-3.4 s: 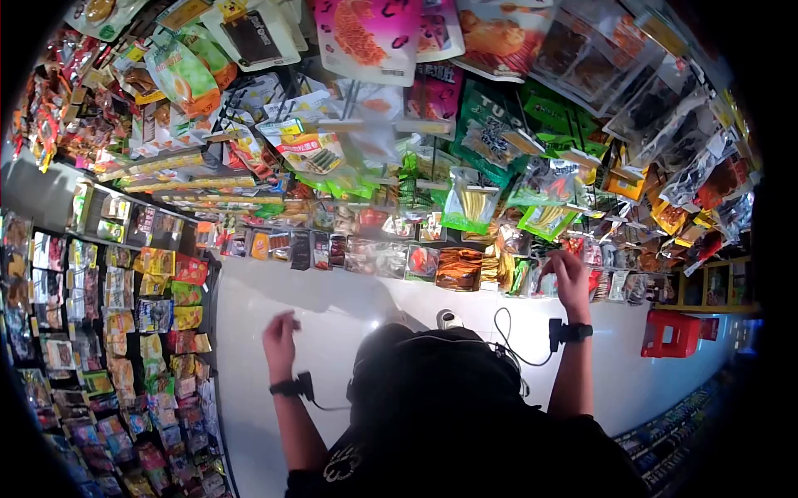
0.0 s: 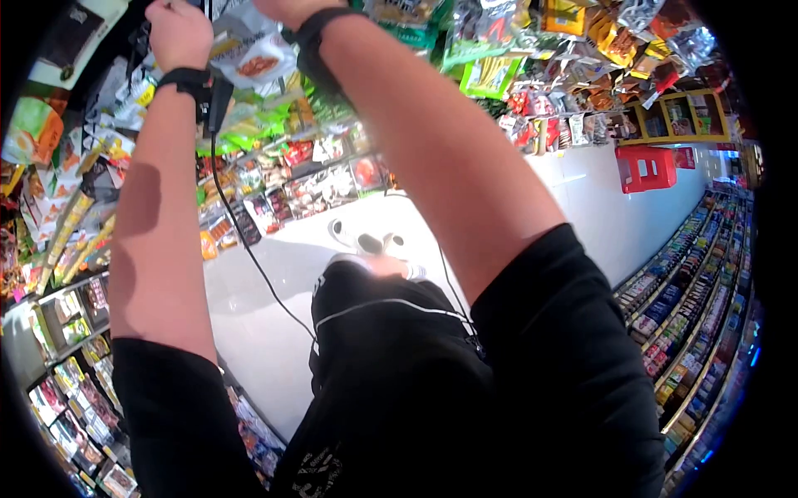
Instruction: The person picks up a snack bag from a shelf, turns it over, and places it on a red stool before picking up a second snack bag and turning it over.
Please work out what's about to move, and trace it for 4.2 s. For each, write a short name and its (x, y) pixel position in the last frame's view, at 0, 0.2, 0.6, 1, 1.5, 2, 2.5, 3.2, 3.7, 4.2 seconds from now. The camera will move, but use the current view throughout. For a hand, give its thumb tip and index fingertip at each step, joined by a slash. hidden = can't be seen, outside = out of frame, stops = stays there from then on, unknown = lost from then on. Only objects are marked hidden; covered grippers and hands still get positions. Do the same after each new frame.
left hand: outside outside (178, 1)/outside outside outside outside outside outside outside outside

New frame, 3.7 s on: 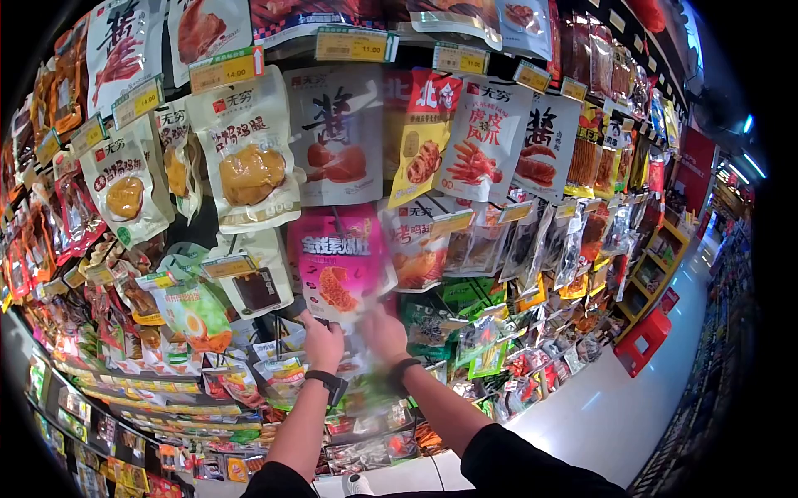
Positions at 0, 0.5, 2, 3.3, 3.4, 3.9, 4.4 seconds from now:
pink snack bag: (337, 261) (342, 262) (388, 415) (599, 488) (603, 482) (632, 421) (662, 427)
left hand: (331, 320)/(308, 307) (326, 319)/(312, 310) (358, 447)/(358, 422) outside/(582, 488) (589, 489)/(593, 479) (628, 425)/(635, 416) (658, 418)/(664, 413)
right hand: (366, 314)/(372, 313) (366, 317)/(370, 310) (408, 466)/(405, 458) outside outside (632, 448)/(634, 440) (658, 442)/(662, 432)

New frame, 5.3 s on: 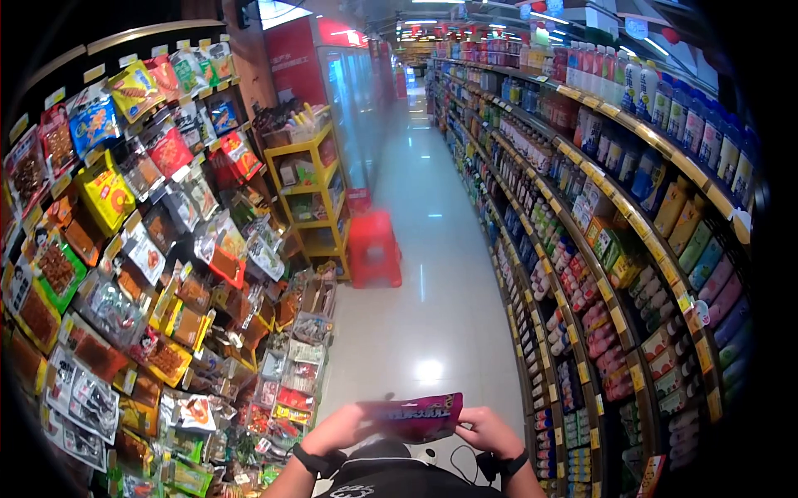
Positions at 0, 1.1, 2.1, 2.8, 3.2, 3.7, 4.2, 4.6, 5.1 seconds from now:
pink snack bag: (411, 417) (432, 282) (364, 224) (348, 216) (344, 199) (349, 194) (360, 201) (362, 206) (361, 207)
left hand: (389, 425)/(397, 407) (410, 268)/(417, 262) (341, 209)/(343, 207) (327, 202)/(329, 203) (324, 188)/(328, 187) (332, 181)/(335, 180) (347, 189)/(347, 189) (350, 196)/(351, 196) (350, 196)/(349, 196)
right hand: (453, 422)/(446, 416) (457, 259)/(449, 251) (379, 198)/(371, 199) (357, 190)/(354, 194) (352, 179)/(350, 180) (358, 176)/(356, 179) (369, 186)/(368, 189) (370, 192)/(369, 194) (369, 196)/(369, 198)

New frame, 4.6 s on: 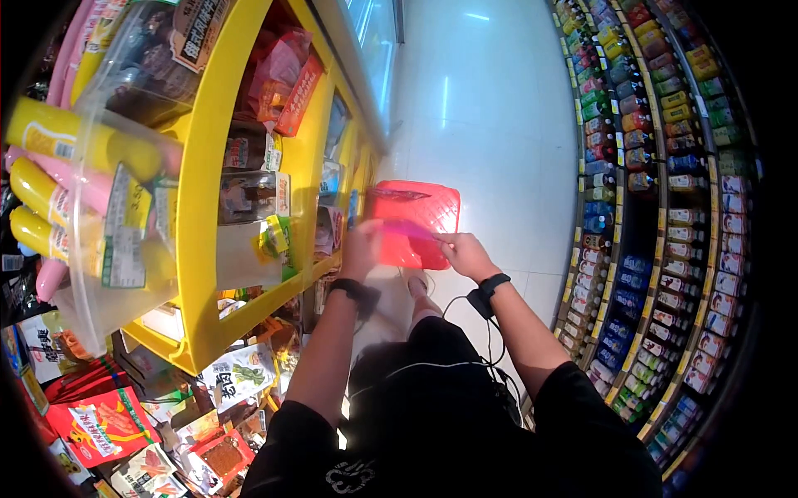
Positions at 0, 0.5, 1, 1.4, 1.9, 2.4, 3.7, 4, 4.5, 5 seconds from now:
pink snack bag: (408, 233) (403, 213) (400, 209) (400, 209) (400, 209) hidden hidden hidden hidden hidden
left hand: (380, 228)/(380, 218) (379, 210)/(373, 197) (376, 342)/(371, 330) (428, 439)/(429, 435) (498, 435)/(497, 430) (494, 434)/(492, 430) (481, 448)/(479, 444) (475, 460)/(473, 457) (481, 463)/(479, 460) (483, 469)/(483, 466)
right hand: (442, 241)/(435, 233) (433, 221)/(428, 211) (446, 263)/(449, 263) (418, 359)/(421, 351) (429, 422)/(428, 415) (417, 437)/(414, 428) (378, 441)/(377, 435) (388, 466)/(386, 459) (398, 490)/(396, 484) (410, 497)/(408, 492)

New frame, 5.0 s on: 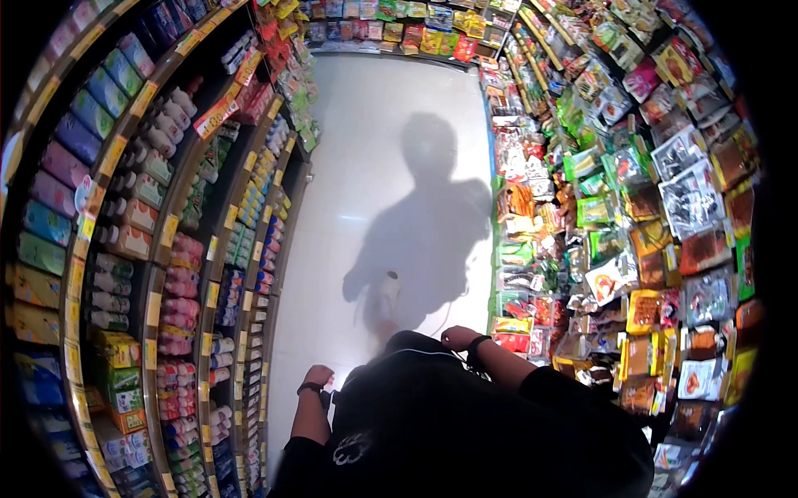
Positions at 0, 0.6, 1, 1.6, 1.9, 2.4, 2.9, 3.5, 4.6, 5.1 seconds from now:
left hand: (332, 367)/(333, 371) (307, 291)/(309, 296) (317, 295)/(315, 302) (324, 183)/(327, 189) (333, 172)/(335, 178) (338, 173)/(338, 177) (373, 136)/(371, 142) (438, 94)/(436, 98) (476, 63)/(474, 66) (481, 62)/(479, 64)
right hand: (443, 338)/(444, 339) (431, 243)/(429, 248) (440, 248)/(441, 253) (437, 185)/(439, 193) (428, 164)/(429, 170) (443, 176)/(444, 182) (464, 161)/(461, 167) (512, 130)/(509, 137) (535, 73)/(534, 79) (551, 74)/(550, 79)

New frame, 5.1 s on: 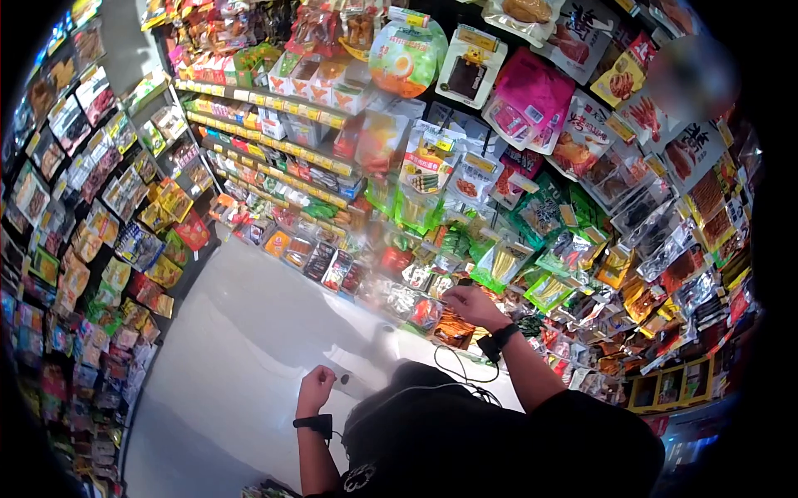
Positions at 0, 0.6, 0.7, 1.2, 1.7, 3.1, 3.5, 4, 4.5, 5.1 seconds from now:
pink snack bag: (529, 98) (529, 98) (529, 98) (529, 98) (525, 102) (501, 135) (516, 167) (599, 350) (591, 497) (621, 461)
left hand: (331, 371)/(331, 373) (359, 292)/(357, 293) (371, 270)/(370, 270) (443, 192)/(446, 189) (447, 195)/(449, 194) (453, 178)/(460, 174) (460, 195)/(467, 190) (562, 311)/(569, 307) (591, 434)/(604, 433) (618, 422)/(621, 424)
right hand: (450, 297)/(447, 295) (508, 193)/(503, 186) (519, 179)/(516, 172) (534, 151)/(543, 142) (529, 144)/(530, 141) (520, 194)/(519, 188) (538, 233)/(538, 224) (603, 386)/(608, 372) outside/(587, 495) (590, 491)/(604, 484)

